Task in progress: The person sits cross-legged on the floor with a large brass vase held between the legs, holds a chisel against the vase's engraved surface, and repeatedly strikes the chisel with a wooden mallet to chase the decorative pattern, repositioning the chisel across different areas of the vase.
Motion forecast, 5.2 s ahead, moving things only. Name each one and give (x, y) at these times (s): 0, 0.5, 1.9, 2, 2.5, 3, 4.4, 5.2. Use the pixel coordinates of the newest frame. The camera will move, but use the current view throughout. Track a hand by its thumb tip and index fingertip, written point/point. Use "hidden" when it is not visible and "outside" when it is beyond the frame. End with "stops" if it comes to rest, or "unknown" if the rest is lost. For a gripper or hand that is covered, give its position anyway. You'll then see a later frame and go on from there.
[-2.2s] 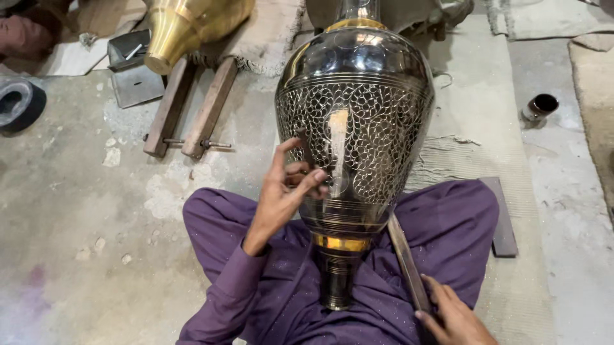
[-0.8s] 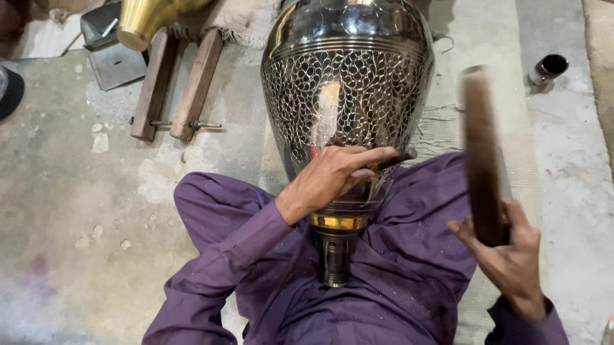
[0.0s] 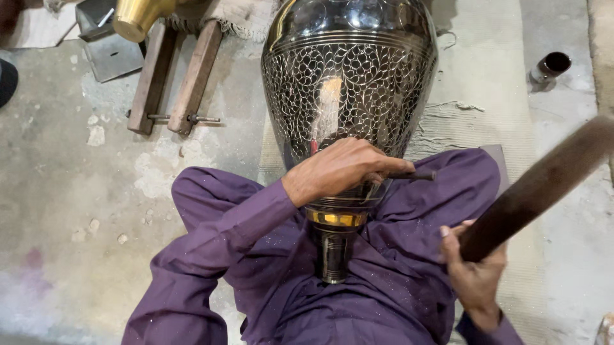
thin metal chisel: (405, 174) (410, 167) (410, 168) (409, 166) (375, 156) (377, 155) (408, 184) (415, 183)
wooden stick mallet: (537, 190) (459, 194) (540, 183) (460, 171) (466, 147) (473, 117) (474, 192) (495, 205)
left hand: (384, 179)/(414, 163) (388, 171)/(422, 157) (386, 169)/(418, 153) (385, 170)/(416, 151) (368, 170)/(374, 140) (369, 173)/(376, 141) (388, 175)/(417, 173) (394, 177)/(428, 172)
right hand: (443, 230)/(456, 228) (425, 242)/(439, 235) (452, 226)/(467, 223) (458, 224)/(472, 219) (484, 205)/(492, 178) (470, 191)/(508, 167) (446, 238)/(464, 231) (431, 244)/(449, 235)

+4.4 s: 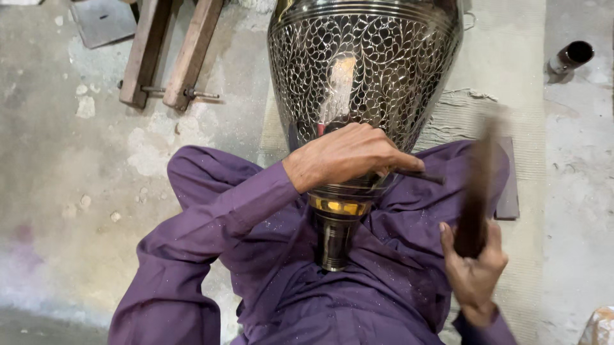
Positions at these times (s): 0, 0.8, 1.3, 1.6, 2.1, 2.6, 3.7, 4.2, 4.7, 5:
thin metal chisel: (414, 173) (421, 172) (420, 173) (421, 172) (420, 164) (408, 144) (374, 138) (421, 165) (417, 173) (415, 177)
wooden stick mallet: (479, 184) (500, 199) (527, 223) (500, 220) (468, 185) (501, 179) (441, 136) (501, 156) (528, 222) (495, 227)
left hand: (394, 164)/(424, 162) (399, 165)/(435, 162) (403, 159)/(437, 159) (398, 156)/(436, 156) (397, 155)/(432, 150) (378, 151)/(407, 131) (370, 154)/(372, 121) (393, 162)/(422, 154) (394, 162)/(425, 160) (396, 161)/(427, 162)
right hand: (447, 230)/(466, 224) (431, 235)/(450, 226) (434, 241)/(451, 237) (431, 235)/(448, 233) (449, 226)/(466, 220) (485, 204)/(500, 194) (510, 194)/(500, 130) (449, 224)/(475, 207) (426, 231)/(459, 221) (428, 229)/(449, 228)

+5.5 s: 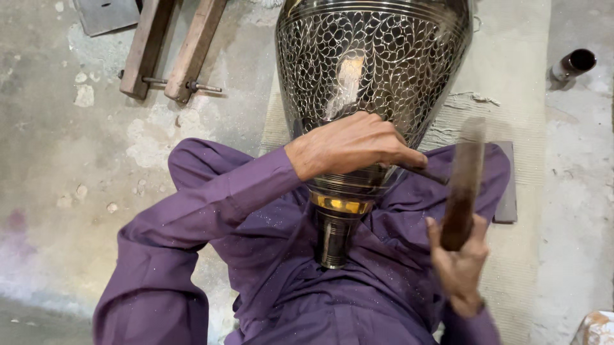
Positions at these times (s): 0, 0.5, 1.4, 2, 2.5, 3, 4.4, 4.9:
thin metal chisel: (420, 172) (406, 142) (384, 130) (421, 161) (419, 172) (417, 181) (374, 136) (362, 142)
wooden stick mallet: (463, 184) (460, 148) (455, 114) (475, 170) (494, 212) (528, 248) (447, 112) (424, 126)
left hand: (397, 158)/(428, 157) (381, 151)/(410, 130) (378, 150)/(388, 120) (395, 161)/(429, 149) (396, 157)/(431, 156) (395, 163)/(431, 167) (368, 153)/(371, 122) (361, 155)/(358, 130)
right hand: (433, 224)/(460, 217) (483, 193)/(514, 165) (513, 173)/(520, 117) (440, 219)/(466, 206) (440, 231)/(468, 224) (435, 232)/(454, 232) (501, 169)/(508, 116) (510, 156)/(490, 102)

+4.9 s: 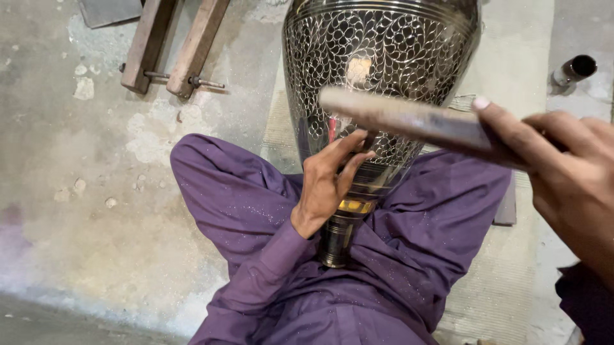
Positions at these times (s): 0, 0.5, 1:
thin metal chisel: (366, 142) (342, 158) (402, 145)
wooden stick mallet: (430, 127) (398, 139) (482, 125)
left hand: (365, 154)/(362, 130) (363, 157)/(352, 137) (382, 161)/(403, 129)
right hand: (514, 159)/(497, 105) (488, 167)/(458, 120) (504, 179)/(530, 141)

